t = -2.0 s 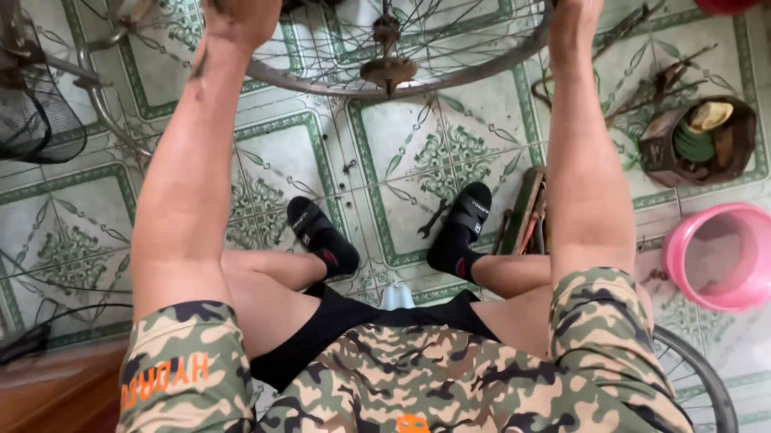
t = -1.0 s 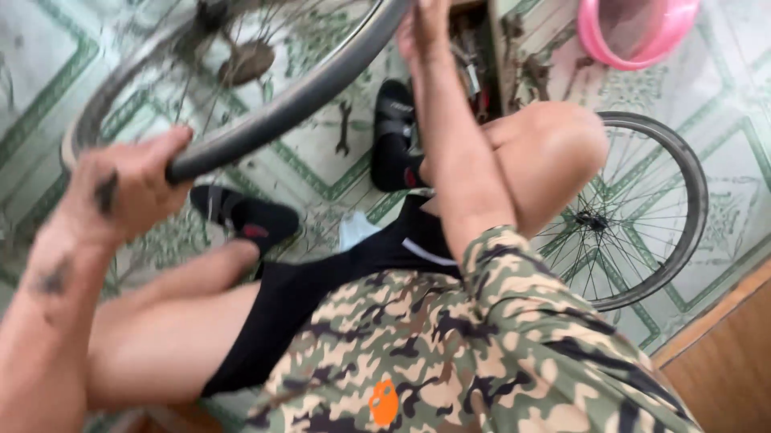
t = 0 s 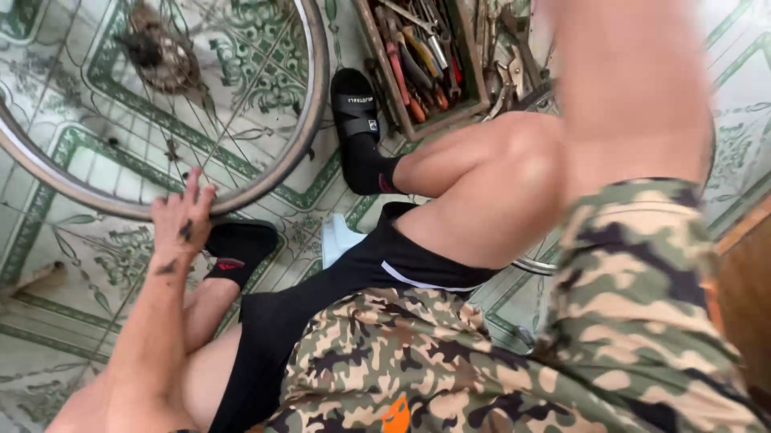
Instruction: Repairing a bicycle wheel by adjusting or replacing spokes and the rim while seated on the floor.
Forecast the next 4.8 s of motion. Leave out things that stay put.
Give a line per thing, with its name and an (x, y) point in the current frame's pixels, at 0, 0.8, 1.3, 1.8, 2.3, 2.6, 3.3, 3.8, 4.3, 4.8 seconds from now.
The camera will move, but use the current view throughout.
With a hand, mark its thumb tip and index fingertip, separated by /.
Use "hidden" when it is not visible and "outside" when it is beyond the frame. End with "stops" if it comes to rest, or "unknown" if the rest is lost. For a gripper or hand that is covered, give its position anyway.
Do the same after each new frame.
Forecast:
bicycle wheel with sprocket and tan-sided tire: (157, 66) (120, 47) (137, 55) (126, 58) (131, 64) (140, 69) (151, 76) (157, 79) (162, 69) (143, 83)
wooden toolbox with tools: (419, 60) (399, 68) (422, 73) (401, 59) stops
left hand: (206, 222)/(213, 197) (213, 216)/(179, 185) (217, 215)/(178, 192) (217, 205)/(179, 195) (227, 210)/(187, 199) (235, 214)/(196, 204) (241, 221)/(207, 207) (243, 220)/(206, 210) (243, 213)/(157, 221) (238, 205)/(230, 198)
right hand: (347, 96)/(353, 95) (417, 124)/(417, 128) (454, 92)/(453, 93) (412, 60)/(426, 30) (418, 50)/(421, 39) (411, 22)/(415, 10) (419, 43)/(419, 29) (409, 43)/(419, 25) (424, 42)/(431, 27) outside

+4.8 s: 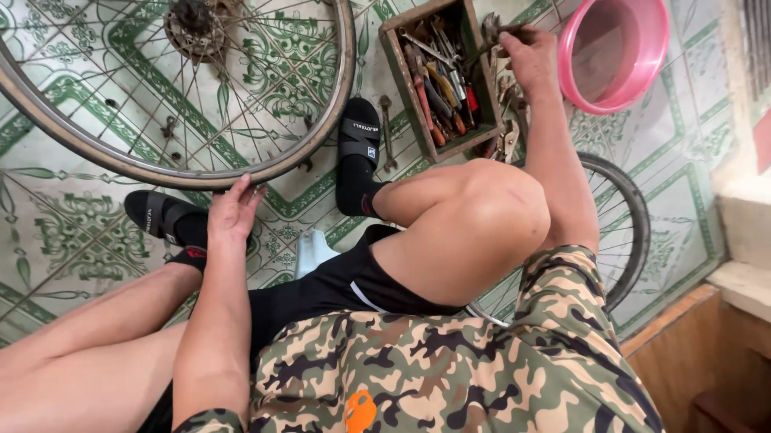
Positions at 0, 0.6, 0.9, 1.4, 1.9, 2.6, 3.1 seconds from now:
bicycle wheel with sprocket and tan-sided tire: (193, 42) (236, 91) (272, 108) (288, 112) (293, 109) (291, 104) (280, 116)
thin metal tire lever: (506, 36) (412, 103) (368, 134) (298, 184) (290, 179) (284, 158) (260, 128)
left hand: (246, 182)/(238, 173) (254, 152)/(245, 137) (253, 142)/(245, 126) (260, 147)/(254, 129) (258, 146)/(253, 132) stops
right hand: (501, 40)/(501, 35) outside (337, 47)/(335, 44) (282, 172)/(281, 172) (271, 163)/(271, 159) (267, 164)/(258, 148) (254, 108)/(264, 115)

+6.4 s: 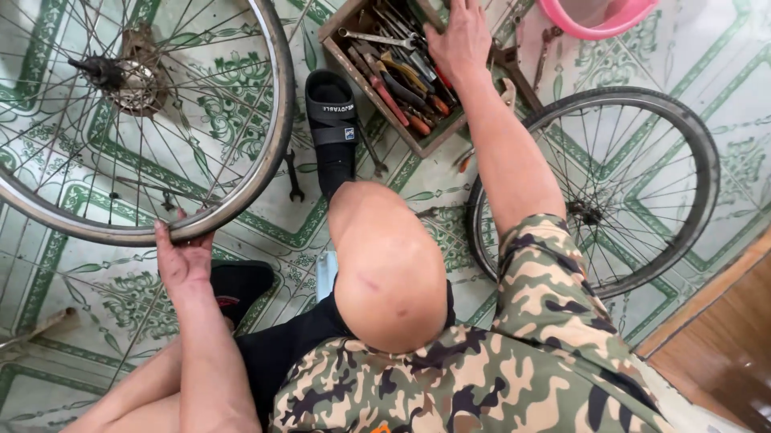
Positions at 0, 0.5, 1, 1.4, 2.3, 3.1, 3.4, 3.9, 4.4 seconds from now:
bicycle wheel with sprocket and tan-sided tire: (127, 84) (117, 105) (130, 117) (136, 113) (210, 166) (203, 167) (214, 170) (240, 159) (245, 159)
thin metal tire lever: (159, 190) (144, 200) (147, 190) (153, 183) (206, 185) (208, 153) (215, 164) (244, 146) (247, 148)
long dark metal tire lever: hidden hidden hidden outside (297, 65) (280, 213) (285, 223) stops
left hand: (155, 225)/(173, 214) (148, 237)/(157, 228) (144, 230)/(160, 216) (150, 229)/(166, 214) (164, 220)/(163, 214) (210, 192)/(216, 178) (208, 203)/(215, 191) (236, 187)/(235, 171) (235, 188)/(230, 174)

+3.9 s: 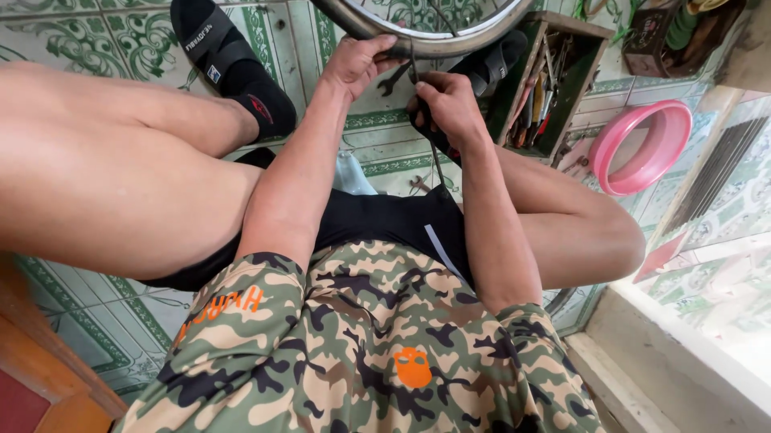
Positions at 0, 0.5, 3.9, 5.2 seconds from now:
bicycle wheel with sprocket and tan-sided tire: (424, 22) (435, 29) (407, 12) (401, 12)
thin metal tire lever: (443, 18) (451, 24) (441, 12) (428, 15)
left hand: (392, 36)/(400, 24) (394, 37)/(401, 21) (350, 7)/(365, 5) (343, 14)/(356, 16)
right hand: (418, 84)/(410, 78) (419, 74)/(418, 63) (452, 1)/outside outside

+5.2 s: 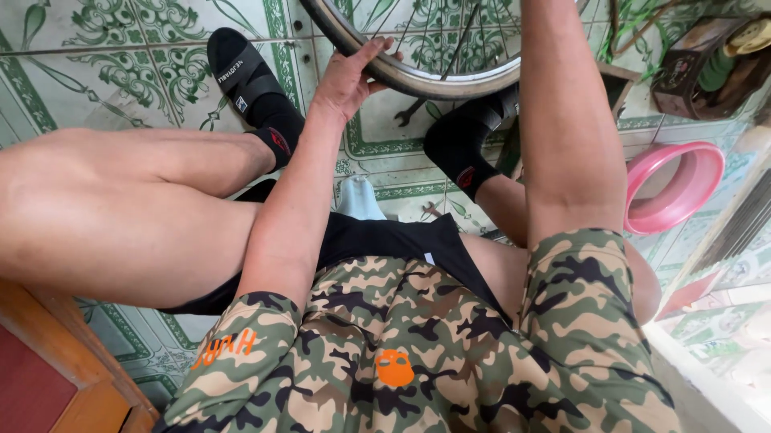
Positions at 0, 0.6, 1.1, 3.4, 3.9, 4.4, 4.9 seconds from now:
bicycle wheel with sprocket and tan-sided tire: (434, 38) (439, 21) (440, 43) hidden (461, 65) (425, 26) outside
thin metal tire lever: (460, 42) (480, 35) (472, 40) hidden hidden hidden hidden
long dark metal tire lever: hidden (550, 52) (573, 80) (479, 123) hidden hidden hidden
left hand: (377, 40)/(389, 41) (366, 29)/(370, 20) (388, 51)/(396, 51) unknown
right hand: outside (577, 43)/(565, 45) (552, 66)/(545, 60) (473, 120)/(480, 98) (510, 50)/(508, 67) unknown

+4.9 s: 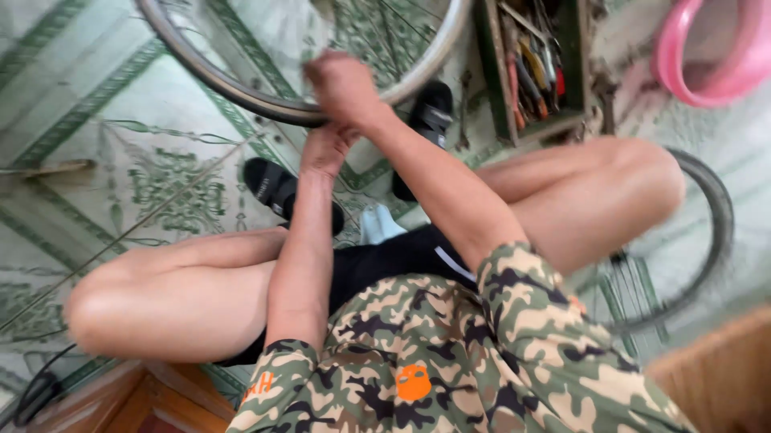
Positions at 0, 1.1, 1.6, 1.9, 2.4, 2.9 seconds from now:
bicycle wheel with sprocket and tan-sided tire: (307, 42) outside (367, 99) (359, 101) (364, 88) (361, 91)
thin metal tire lever: hidden (404, 16) (427, 81) hidden hidden hidden
long dark metal tire lever: hidden (331, 58) (403, 80) (450, 94) (456, 131) (458, 134)
left hand: (344, 120)/(349, 114) (355, 124)/(361, 118) (310, 113)/(318, 114) (326, 123)/(335, 117) (376, 121)/(375, 111) (385, 115)/(385, 100)
right hand: (321, 78)/(321, 76) (332, 80)/(343, 75) (459, 70)/(456, 73) (449, 89)/(450, 81) (455, 132)/(456, 121) (464, 140)/(465, 128)

